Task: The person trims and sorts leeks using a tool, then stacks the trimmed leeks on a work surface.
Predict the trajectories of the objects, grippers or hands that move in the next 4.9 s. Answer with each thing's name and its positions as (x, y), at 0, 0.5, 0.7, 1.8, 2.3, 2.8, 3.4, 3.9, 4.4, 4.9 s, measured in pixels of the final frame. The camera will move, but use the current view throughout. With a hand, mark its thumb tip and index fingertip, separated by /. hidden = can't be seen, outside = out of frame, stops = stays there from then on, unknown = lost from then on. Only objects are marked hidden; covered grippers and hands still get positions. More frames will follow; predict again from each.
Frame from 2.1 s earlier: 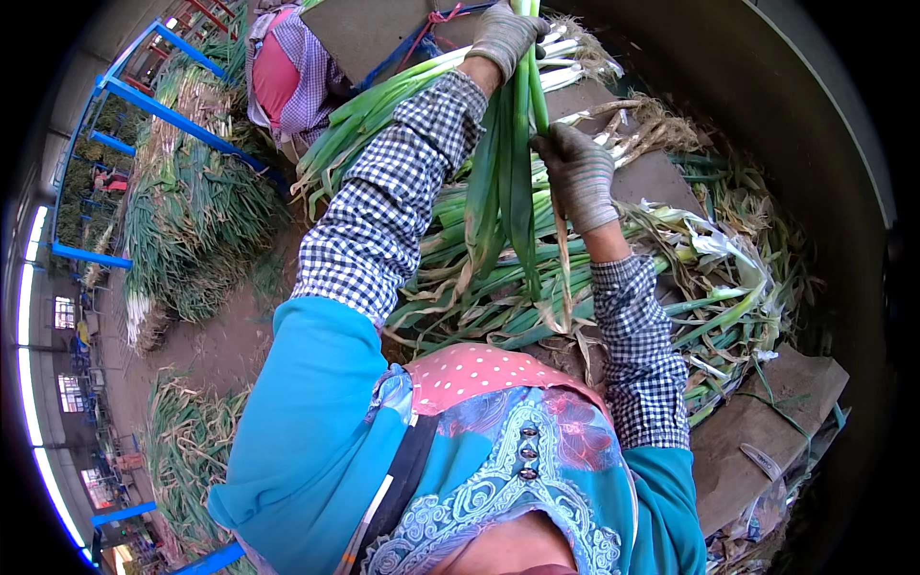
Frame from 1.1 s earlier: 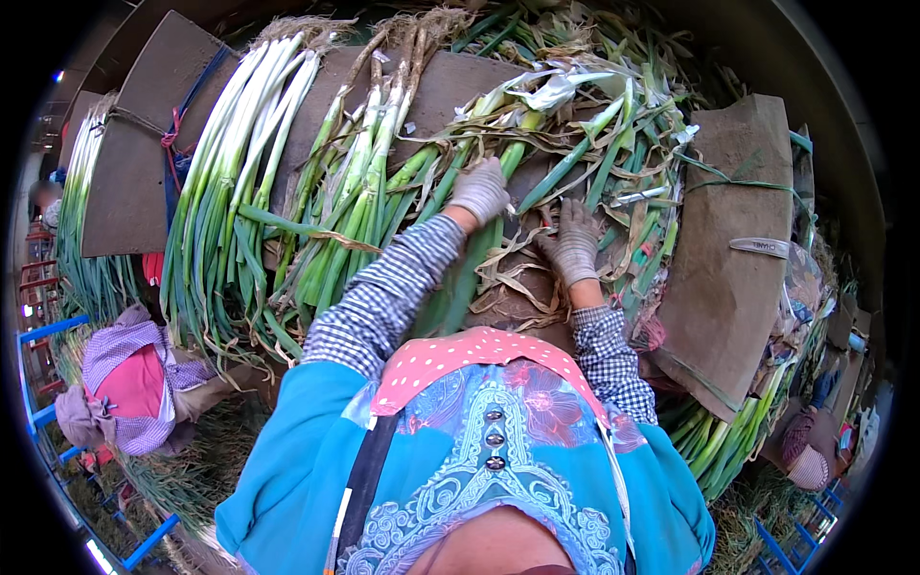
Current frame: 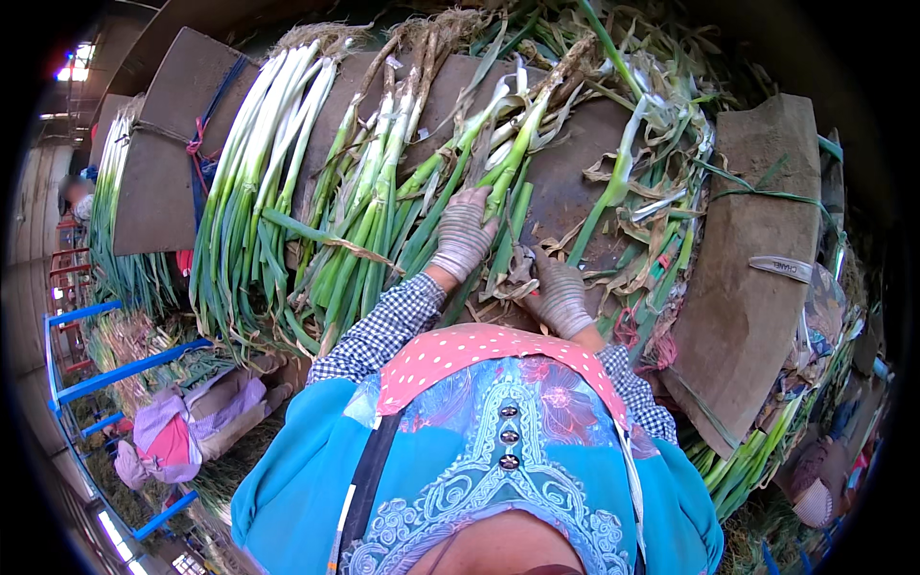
air peeling gun with red handle: (525, 266) (568, 108) (564, 107) (499, 261) (512, 274) (534, 259) (522, 206) (533, 218) (547, 139) (559, 189)
pair of thick leeks: (497, 187) (510, 177) (508, 174) (400, 145) (422, 164) (463, 184) (468, 195) (491, 176) (488, 190) (460, 229)
left hand: (495, 220)/(486, 187) (506, 222)/(489, 184) (513, 209)/(493, 178) (415, 167)/(405, 144) (431, 174)/(411, 156) (478, 194)/(467, 180) (477, 212)/(459, 185) (499, 196)/(477, 174) (494, 209)/(468, 184) (466, 257)/(446, 231)
right hand: (523, 289)/(538, 252) (560, 120)/(580, 110) (557, 121)/(574, 108) (498, 277)/(506, 244) (505, 298)/(518, 261) (526, 272)/(544, 247) (515, 217)/(535, 198) (517, 229)/(528, 219) (541, 143)/(558, 142) (545, 204)/(565, 189)

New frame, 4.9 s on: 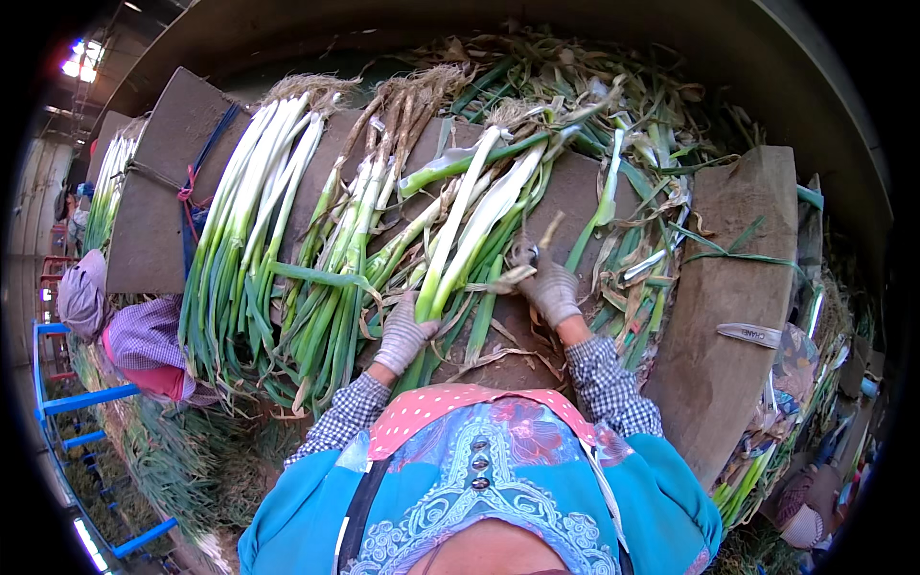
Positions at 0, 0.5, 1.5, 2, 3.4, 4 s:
air peeling gun with red handle: (529, 256) (524, 303) stops
pair of thick leeks: (433, 295) (421, 315) (458, 364) (371, 367) (330, 298) (189, 195)
left hand: (438, 323)/(419, 296) (421, 340)/(424, 303) (467, 372)/(488, 339) (384, 387)/(401, 339) (341, 322)/(329, 285) (169, 163)/(172, 157)
right hand: (516, 270)/(536, 254) (541, 181)/(538, 174) (506, 248)/(501, 229) (591, 134)/(596, 115) (519, 165)/(512, 152) (461, 285)/(455, 265)

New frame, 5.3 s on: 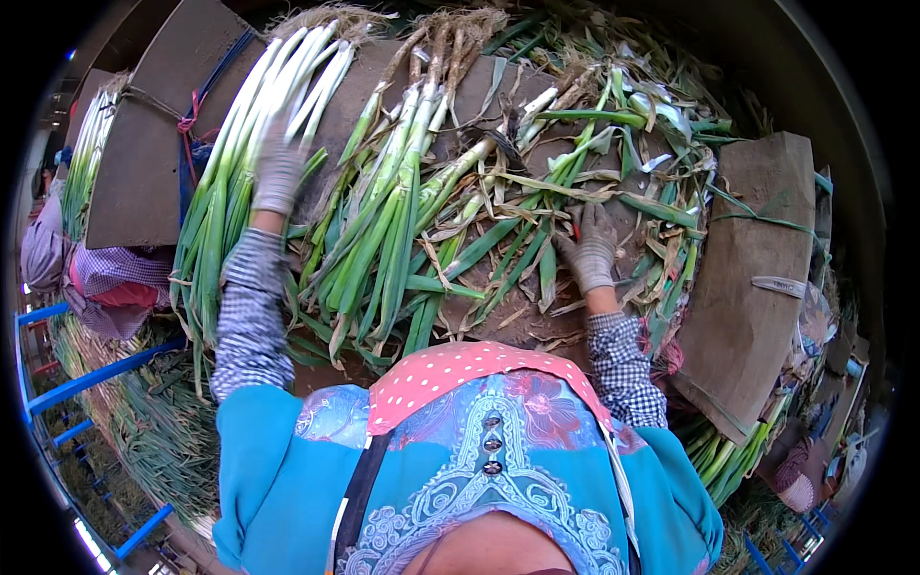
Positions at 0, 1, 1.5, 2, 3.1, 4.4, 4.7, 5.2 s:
air peeling gun with red handle: (576, 227) (600, 258) (587, 220) (616, 215) (551, 302) (548, 231) (570, 170) (567, 207)
bunch of slender leeks: (457, 180) (457, 180) (457, 180) (511, 120) (547, 136) (495, 185) (496, 186) (486, 141)
left hand: (316, 150)/(296, 123) (575, 167)/(560, 158) (539, 234)/(529, 226) (545, 127)/(538, 114) (559, 135)/(544, 125) (507, 215)/(496, 195) (499, 230)/(483, 202) (506, 153)/(506, 156)
right hand: (559, 237)/(590, 203) (584, 271)/(607, 231) (578, 227)/(591, 208) (603, 224)/(621, 195) (552, 327)/(561, 291) (534, 252)/(556, 214) (553, 187)/(573, 167) (550, 231)/(569, 196)

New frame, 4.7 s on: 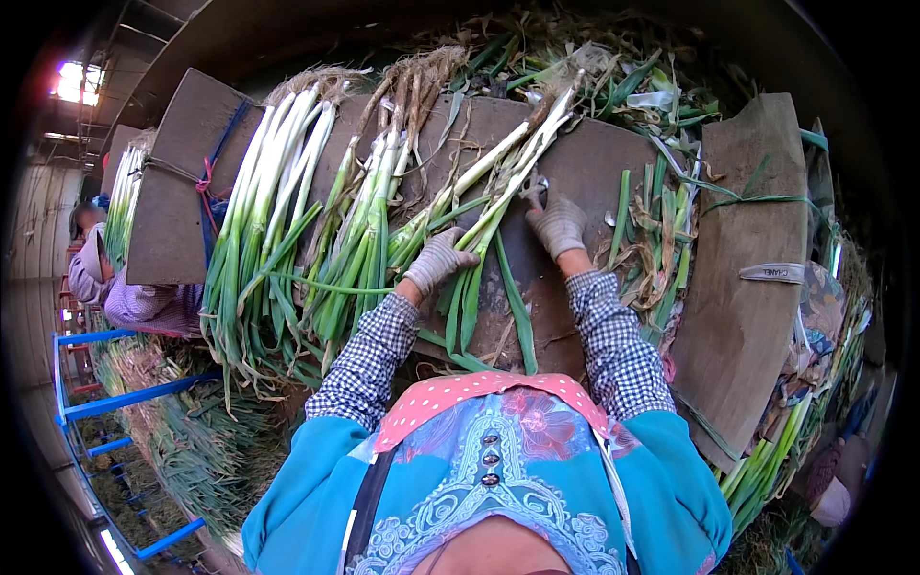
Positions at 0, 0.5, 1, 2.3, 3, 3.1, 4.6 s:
air peeling gun with red handle: (536, 194) (536, 231) (545, 221) (580, 231) stops
bunch of slender leeks: (486, 218) (468, 177) (492, 214) (432, 236) (449, 183) (446, 186) (307, 51)
single thick leek: (420, 224) (420, 224) (420, 224) (437, 248) (449, 241) stops
left hand: (478, 260)/(466, 235) (467, 188)/(471, 190) (483, 239)/(471, 219) (398, 294)/(411, 264) (455, 221)/(467, 186) (455, 224)/(467, 189) (372, 48)/(368, 42)
right hand: (531, 213)/(551, 191) (531, 257)/(550, 220) (533, 248)/(554, 215) (689, 75)/(684, 88) (592, 180)/(584, 177) (579, 179)/(566, 180) (418, 189)/(426, 184)

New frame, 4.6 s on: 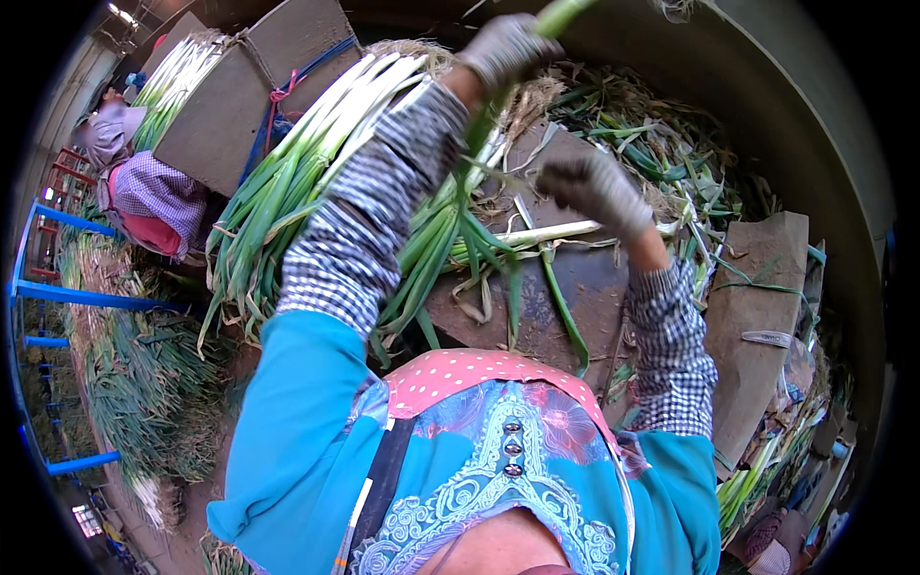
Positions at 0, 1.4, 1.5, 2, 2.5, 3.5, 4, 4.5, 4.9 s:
air peeling gun with red handle: (635, 271) (635, 271) (635, 271) (635, 271) (633, 280) (640, 306) (589, 315) (585, 319) (585, 300)
single thick leek: (496, 243) (496, 243) (496, 243) (496, 243) (547, 251) (556, 238) (552, 247) stops
bunch of unpeeled leeks with muddy roots: (453, 194) (454, 195) (453, 191) (523, 225) (507, 181) stops
left hand: (565, 56)/(559, 50) (464, 201)/(439, 152) (459, 178)/(424, 136) (531, 252)/(508, 189) (536, 261)/(535, 237) (553, 259)/(543, 240) (554, 266)/(549, 244) (553, 261)/(551, 246) (547, 260)/(545, 246)
right hand: (543, 186)/(544, 185) (557, 311)/(591, 281) (548, 313)/(582, 280) (568, 298)/(597, 265) (598, 292)/(626, 277) (612, 304)/(625, 294) (562, 347)/(579, 304) (562, 349)/(576, 310) (565, 334)/(579, 294)

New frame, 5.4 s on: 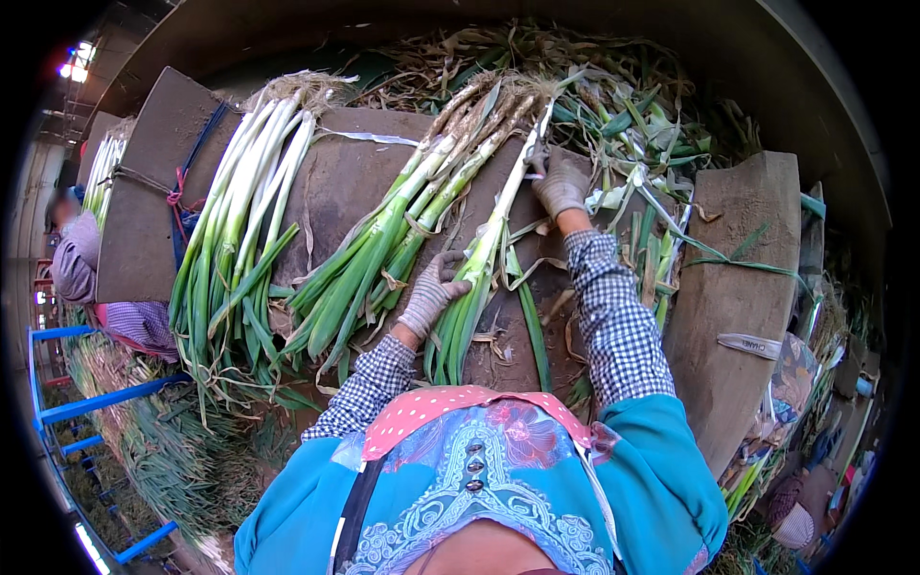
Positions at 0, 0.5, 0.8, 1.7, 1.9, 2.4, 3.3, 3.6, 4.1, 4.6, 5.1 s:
air peeling gun with red handle: (538, 162) (507, 293) (506, 277) (531, 236) (545, 283) (545, 283) (545, 283) (545, 283) (545, 283) (568, 272) (583, 265)
single thick leek: (484, 247) (480, 257) (476, 254) (482, 244) (467, 259) (297, 351) (180, 231) (165, 216) (126, 224) (196, 227) (193, 229)
left hand: (469, 284)/(461, 257) (461, 274)/(464, 270) (455, 270)/(455, 265) (482, 273)/(466, 255) (470, 273)/(467, 248) (313, 355)/(320, 328) (215, 162)/(217, 167) (168, 169)/(178, 163) (120, 180)/(129, 174) (213, 219)/(205, 202) (417, 243)/(396, 217)
right hand: (538, 181)/(552, 156) (516, 315)/(523, 270) (513, 300)/(522, 256) (530, 251)/(548, 209) (538, 198)/(570, 170) (690, 84)/(688, 77) (251, 276)/(249, 266) (369, 206)/(368, 177) (450, 203)/(446, 187) (572, 282)/(588, 262) (571, 278)/(603, 252)

